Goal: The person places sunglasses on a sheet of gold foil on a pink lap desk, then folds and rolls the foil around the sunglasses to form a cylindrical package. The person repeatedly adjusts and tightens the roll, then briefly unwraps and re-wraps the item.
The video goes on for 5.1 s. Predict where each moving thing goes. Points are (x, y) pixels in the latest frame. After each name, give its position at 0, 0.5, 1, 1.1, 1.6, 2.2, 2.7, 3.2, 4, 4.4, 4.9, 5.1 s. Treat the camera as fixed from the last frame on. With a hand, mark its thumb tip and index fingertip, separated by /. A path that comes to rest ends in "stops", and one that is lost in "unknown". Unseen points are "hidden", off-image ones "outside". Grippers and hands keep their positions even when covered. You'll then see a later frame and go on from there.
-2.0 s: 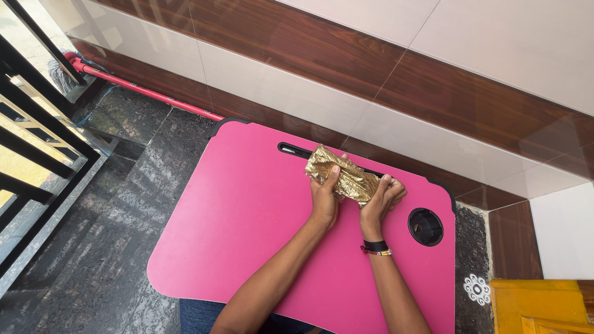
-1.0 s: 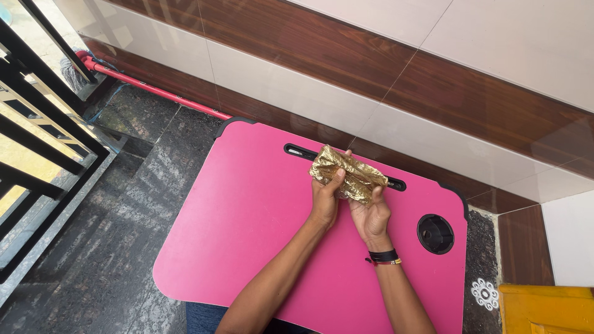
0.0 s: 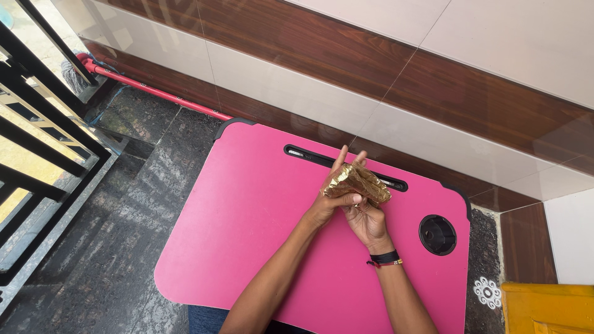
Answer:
gold foil sheet: (356, 185) (347, 187) (346, 201) (336, 204) (317, 207) (341, 216) (347, 218) (347, 217) (364, 188) (426, 121) (386, 130) (387, 129)
left hand: (363, 197)/(342, 145) (362, 199)/(363, 182) (327, 206)/(326, 193) (316, 211)/(316, 197) (324, 211)/(321, 192) (342, 240)/(354, 218) (334, 220)/(340, 198) (333, 220)/(341, 201) (327, 235)/(339, 193) (288, 236)/(276, 203) (289, 238)/(277, 208) (288, 238)/(276, 208)
right hand: (362, 196)/(357, 176) (355, 200)/(357, 183) (384, 182)/(354, 176) (391, 181)/(358, 175) (326, 233)/(332, 187) (349, 242)/(349, 225) (351, 238)/(350, 200) (357, 226)/(354, 199) (358, 208)/(368, 181) (425, 141)/(415, 126) (393, 136)/(382, 126) (393, 134)/(381, 124)

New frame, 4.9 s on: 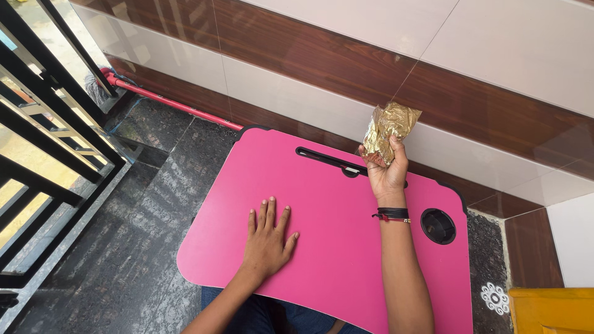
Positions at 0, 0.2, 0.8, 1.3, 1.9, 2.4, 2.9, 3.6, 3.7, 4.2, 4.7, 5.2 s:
gold foil sheet: (389, 132) (390, 131) (336, 206) (351, 219) (345, 221) (346, 221) (347, 224) (346, 223) (347, 223) (344, 223) (346, 227) (346, 227)
left hand: (296, 234)/(285, 206) (295, 234)/(284, 206) (303, 236)/(311, 217) (355, 213)/(347, 196) (337, 232)/(342, 202) (337, 232)/(344, 206) (338, 230)/(342, 213) (335, 228)/(341, 212) (336, 229)/(342, 210) (325, 235)/(333, 208) (328, 236)/(331, 216) (330, 233)/(331, 216)
right hand: (396, 137)/(386, 129) (395, 135)/(384, 127) (353, 226)/(349, 200) (347, 233)/(351, 204) (358, 221)/(356, 201) (342, 228)/(352, 204) (345, 231)/(350, 210) (346, 231)/(348, 207) (344, 231)/(348, 207) (348, 239)/(346, 208) (353, 239)/(351, 214) (352, 240)/(355, 209)

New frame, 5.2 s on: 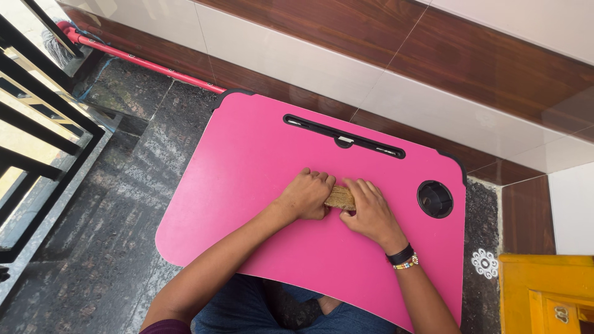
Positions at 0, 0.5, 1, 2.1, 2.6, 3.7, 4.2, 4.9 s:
gold foil sheet: (339, 198) (340, 197) (337, 197) (341, 208) (342, 184) (337, 177) (340, 180) (346, 176)
left hand: (322, 204)/(323, 186) (325, 210)/(326, 192) (316, 208)/(327, 192) (323, 214)/(339, 192) (333, 200)/(341, 152) (307, 175)/(325, 149) (314, 175)/(314, 159) (304, 157)/(314, 128)
right hand: (344, 210)/(347, 179) (334, 210)/(345, 191) (333, 208)/(346, 192) (352, 220)/(353, 205) (360, 220)/(348, 203) (363, 191)/(359, 185) (383, 180)/(376, 178) (381, 226)/(387, 202)

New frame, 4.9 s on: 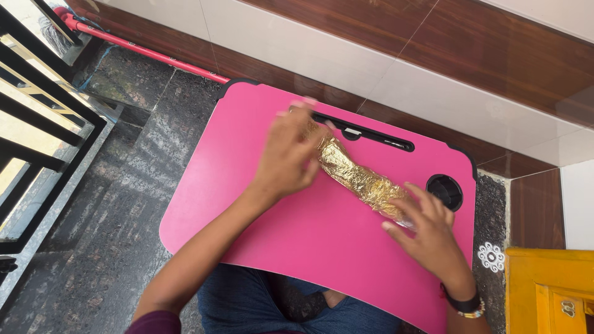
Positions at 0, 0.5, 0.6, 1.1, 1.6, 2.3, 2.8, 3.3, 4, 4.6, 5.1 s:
gold foil sheet: (355, 176) (348, 179) (348, 179) (357, 183) (355, 189) (338, 182) (340, 179) (342, 175) (339, 198) (350, 194) (347, 218)
left hand: (312, 156)/(324, 127) (318, 179)/(319, 155) (321, 186)/(330, 153) (302, 177)/(312, 166) (293, 183)/(296, 180) (282, 160)/(280, 141) (301, 213)/(307, 187) (300, 200)/(297, 189) (298, 200)/(299, 191) (301, 174)/(308, 168) (272, 252)/(279, 247)
right hand: (390, 228)/(397, 203) (396, 213)/(401, 201) (385, 217)/(394, 191) (389, 209)/(390, 197) (389, 220)/(392, 204) (377, 213)/(379, 191) (375, 211)/(376, 204) (376, 203)/(379, 190) (378, 242)/(383, 222) (432, 212)/(423, 205) (437, 272)/(421, 262)

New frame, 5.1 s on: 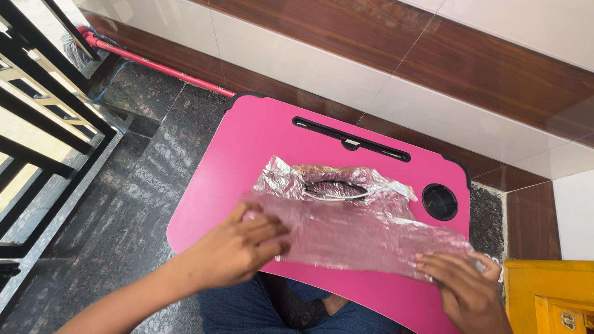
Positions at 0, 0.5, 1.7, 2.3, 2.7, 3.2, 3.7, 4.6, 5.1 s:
gold foil sheet: (348, 221) (331, 242) (338, 222) (356, 202) (359, 184) (365, 175) (365, 174) (353, 187) (346, 192)
left hand: (276, 252)/(283, 247) (258, 299)/(265, 291) (238, 207)/(249, 197) (262, 157)/(265, 153) (268, 135)/(267, 132) (264, 124)/(264, 122) (261, 118)/(260, 118) (265, 133)/(263, 133) (263, 146)/(261, 144)
right hand: (437, 275)/(421, 265) (397, 324)/(380, 307) (464, 270)/(462, 260) (471, 222)/(468, 215) (472, 200)/(469, 195) (488, 195)/(486, 188) (488, 186)/(486, 181) (454, 190)/(452, 189) (435, 199)/(433, 195)

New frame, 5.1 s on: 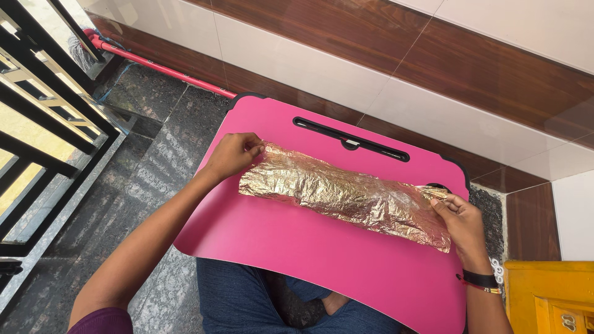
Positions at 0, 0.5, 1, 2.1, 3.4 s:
gold foil sheet: (345, 195) (339, 195) (338, 192) (341, 210) (339, 198)
left hand: (262, 149)/(260, 146) (261, 157)/(258, 157) (248, 140)/(256, 126) (271, 207)/(275, 201) (287, 211)/(295, 186)
right hand: (434, 202)/(433, 198) (423, 210)/(423, 202) (428, 210)/(438, 193) (417, 247)/(405, 233) (389, 223)/(374, 199)

